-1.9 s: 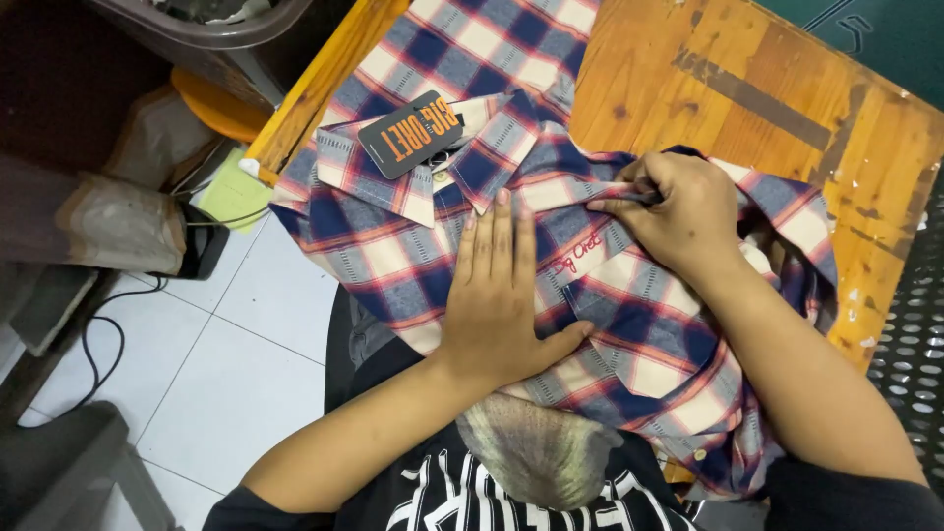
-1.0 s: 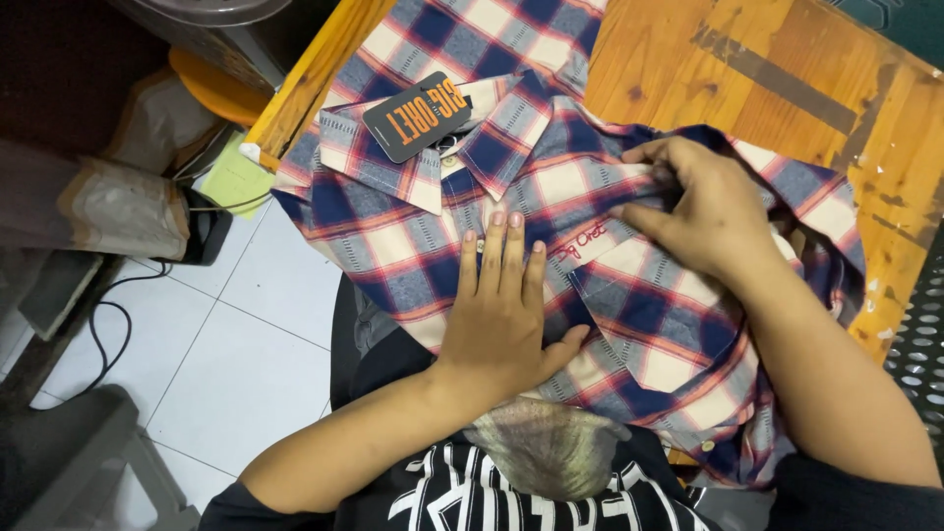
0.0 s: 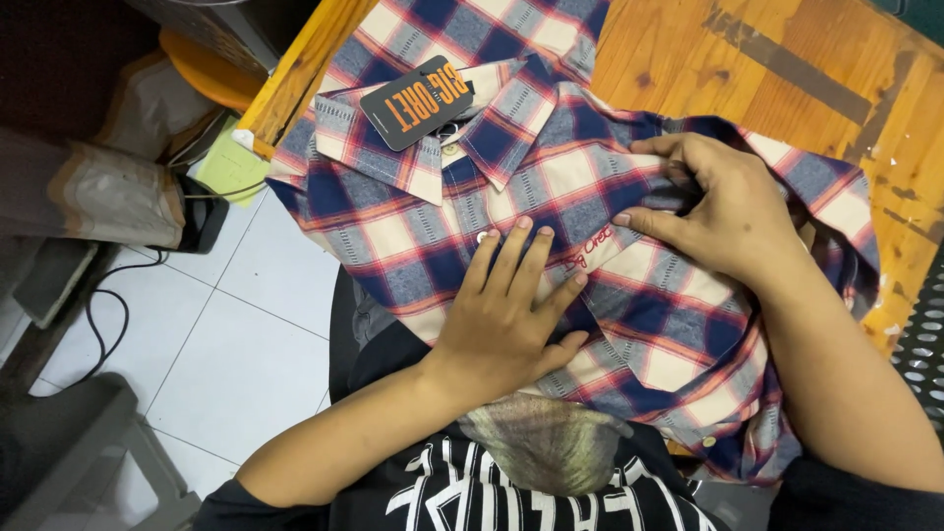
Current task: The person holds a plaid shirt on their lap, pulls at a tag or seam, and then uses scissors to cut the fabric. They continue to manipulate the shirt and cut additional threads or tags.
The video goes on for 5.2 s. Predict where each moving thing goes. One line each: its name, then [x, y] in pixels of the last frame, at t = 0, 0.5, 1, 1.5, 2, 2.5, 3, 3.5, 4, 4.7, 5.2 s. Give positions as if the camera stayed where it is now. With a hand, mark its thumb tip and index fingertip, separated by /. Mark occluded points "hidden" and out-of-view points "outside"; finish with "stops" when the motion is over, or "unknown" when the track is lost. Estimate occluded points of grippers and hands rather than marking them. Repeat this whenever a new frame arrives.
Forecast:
navy, red and cream plaid shirt: [572, 240] [577, 243] [596, 243] [596, 251] [625, 248] [719, 211] [626, 169] [632, 184] [667, 180] [690, 163] [670, 157]
left hand: [589, 334]/[587, 272] [595, 309]/[539, 214] [570, 202]/[571, 196] [513, 238]/[526, 188] [679, 256]/[636, 209] [675, 252]/[703, 174] [623, 303]/[609, 293] [520, 244]/[543, 266] [606, 323]/[568, 325] [604, 282]/[613, 263] [589, 257]/[592, 226]
right hand: [620, 222]/[683, 190] [646, 185]/[719, 180] [745, 148]/[802, 178] [801, 132]/[845, 198] [754, 404]/[851, 381] outside [859, 168]/[864, 203] [812, 267]/[861, 262] [685, 351]/[703, 287] [645, 297]/[646, 272] [847, 158]/[854, 146]

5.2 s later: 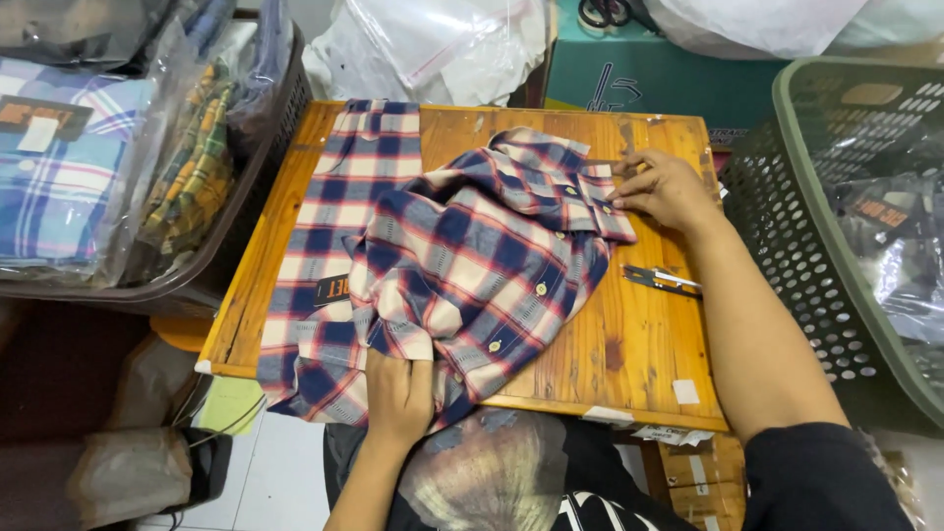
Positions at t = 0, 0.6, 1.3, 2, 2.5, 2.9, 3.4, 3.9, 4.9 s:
navy, red and cream plaid shirt: [443, 263] [440, 267] [441, 265] [434, 272] [440, 265] [438, 270] [447, 272] [448, 273] [429, 282]
left hand: [419, 340]/[426, 321] [416, 342]/[426, 330] [413, 344]/[419, 363] [470, 369]/[464, 390] [417, 364]/[411, 367] [402, 336]/[415, 314] [448, 354]/[450, 325] [434, 312]/[410, 306] [421, 362]/[410, 373]
right hand: [614, 202]/[612, 194] [639, 179]/[642, 185] [723, 134]/[715, 144] [450, 462]/[442, 319] [441, 362]/[423, 324] [480, 330]/[441, 330] [499, 326]/[466, 312] [490, 325]/[459, 294] [486, 311]/[464, 268]

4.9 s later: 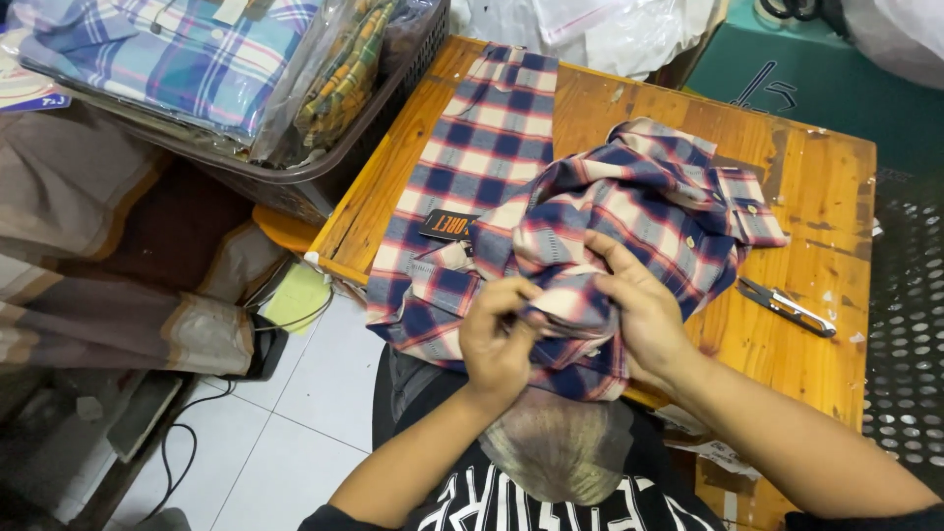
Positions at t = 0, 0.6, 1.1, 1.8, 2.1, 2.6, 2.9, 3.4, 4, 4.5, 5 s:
left hand: [546, 307]/[528, 315] [587, 318]/[529, 273] [532, 283]/[518, 277] [546, 289]/[546, 320] [522, 282]/[548, 294] [524, 281]/[521, 262] [576, 320]/[577, 293] [566, 311]/[549, 308] [545, 308]/[544, 309] [562, 306]/[549, 325] [549, 317]/[542, 328]
right hand: [601, 281]/[587, 234] [577, 288]/[572, 301] [607, 252]/[603, 276] [556, 331]/[582, 307] [577, 320]/[584, 282] [590, 302]/[605, 272] [594, 301]/[615, 277] [592, 295]/[628, 277] [603, 278]/[643, 278] [584, 309]/[590, 283] [606, 291]/[628, 277]

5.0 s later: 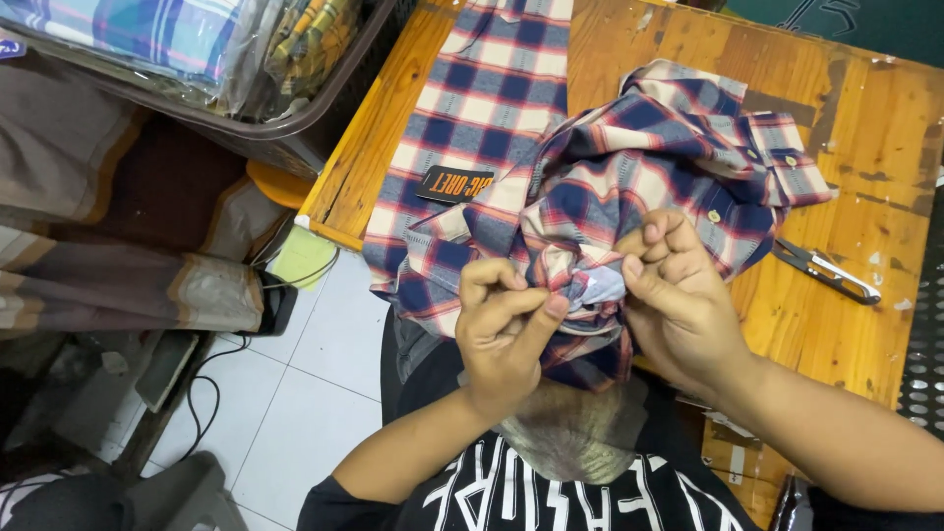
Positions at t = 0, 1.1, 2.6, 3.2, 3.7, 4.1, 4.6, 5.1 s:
left hand: [558, 296]/[550, 307] [537, 279]/[546, 284] [544, 305]/[540, 313] [592, 304]/[576, 288] [498, 256]/[506, 263] [505, 241]/[507, 247] [527, 274]/[550, 288] [532, 313]/[553, 326]
right hand: [625, 263]/[652, 246] [611, 268]/[632, 250] [623, 255]/[645, 239] [620, 249]/[598, 279] [577, 307]/[595, 242] [592, 315]/[594, 242] [637, 318]/[621, 211] [593, 300]/[599, 288]

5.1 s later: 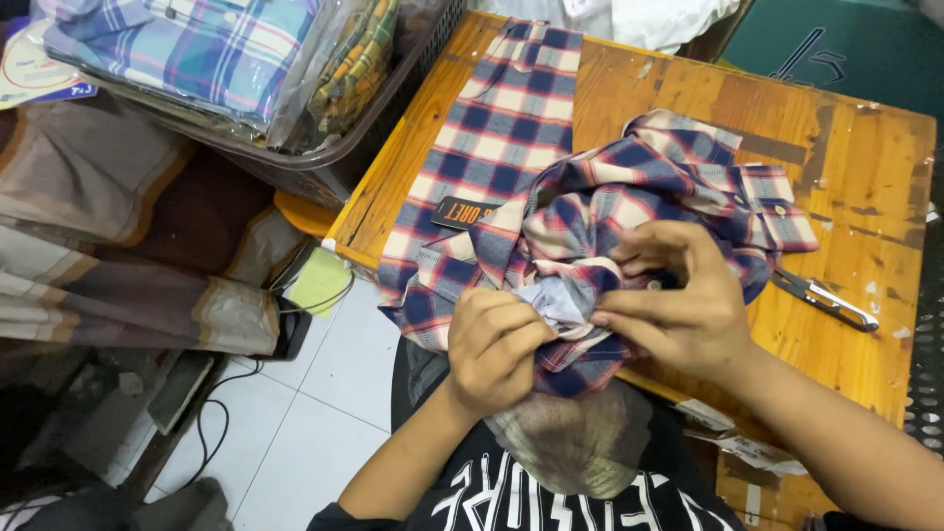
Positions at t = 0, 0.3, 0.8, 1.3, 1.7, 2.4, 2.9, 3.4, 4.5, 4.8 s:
left hand: [539, 319]/[558, 333] [573, 296]/[570, 292] [543, 273]/[556, 292] [548, 287]/[542, 280] [561, 308]/[546, 289] [550, 314]/[572, 323] [543, 309]/[538, 313] [579, 328]/[571, 328] [585, 329]/[574, 322] [584, 320]/[580, 298]
right hand: [595, 313]/[600, 301] [609, 312]/[609, 328] [616, 301]/[619, 309] [594, 324]/[588, 314] [609, 307]/[616, 310] [610, 330]/[608, 328] [601, 328]/[602, 329] [585, 335]/[585, 333] [586, 340]/[590, 314] [615, 316]/[618, 316]

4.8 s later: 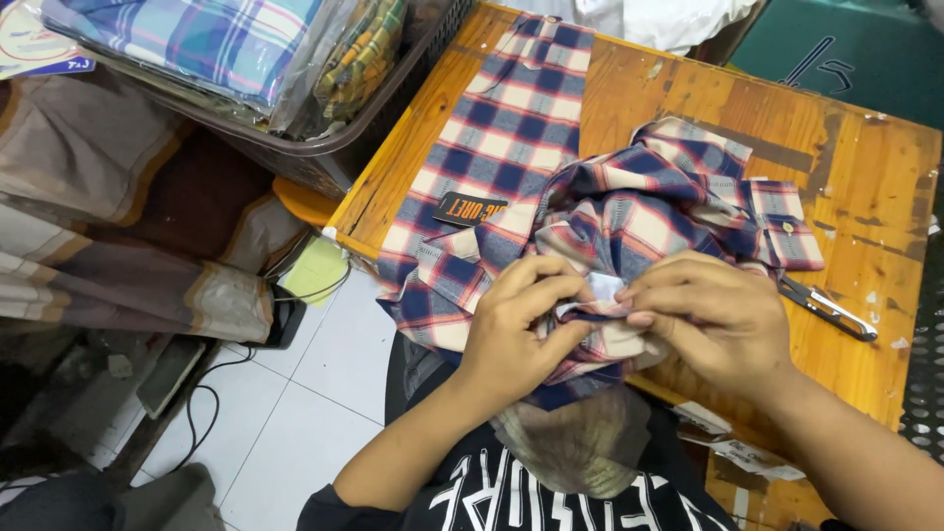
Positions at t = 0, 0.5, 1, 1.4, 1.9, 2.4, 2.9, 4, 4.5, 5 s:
navy, red and cream plaid shirt: [578, 233] [573, 232] [575, 233] [578, 235] [580, 235] [575, 233] [570, 235] [549, 248] [557, 244] [571, 239]
left hand: [593, 317]/[590, 294] [579, 318]/[580, 298] [545, 290]/[550, 293] [575, 301]/[575, 300] [565, 292]/[547, 258] [596, 332]/[582, 275] [556, 293]/[559, 292] [534, 393]/[539, 386] [624, 318]/[605, 310] [604, 311]/[588, 301]
right hand: [626, 314]/[628, 314] [640, 269]/[635, 269] [647, 283]/[651, 289] [625, 343]/[612, 292] [628, 291]/[624, 302] [616, 278]/[615, 288] [601, 318]/[603, 304] [601, 386]/[596, 390] [661, 321]/[652, 303] [604, 268]/[601, 274]

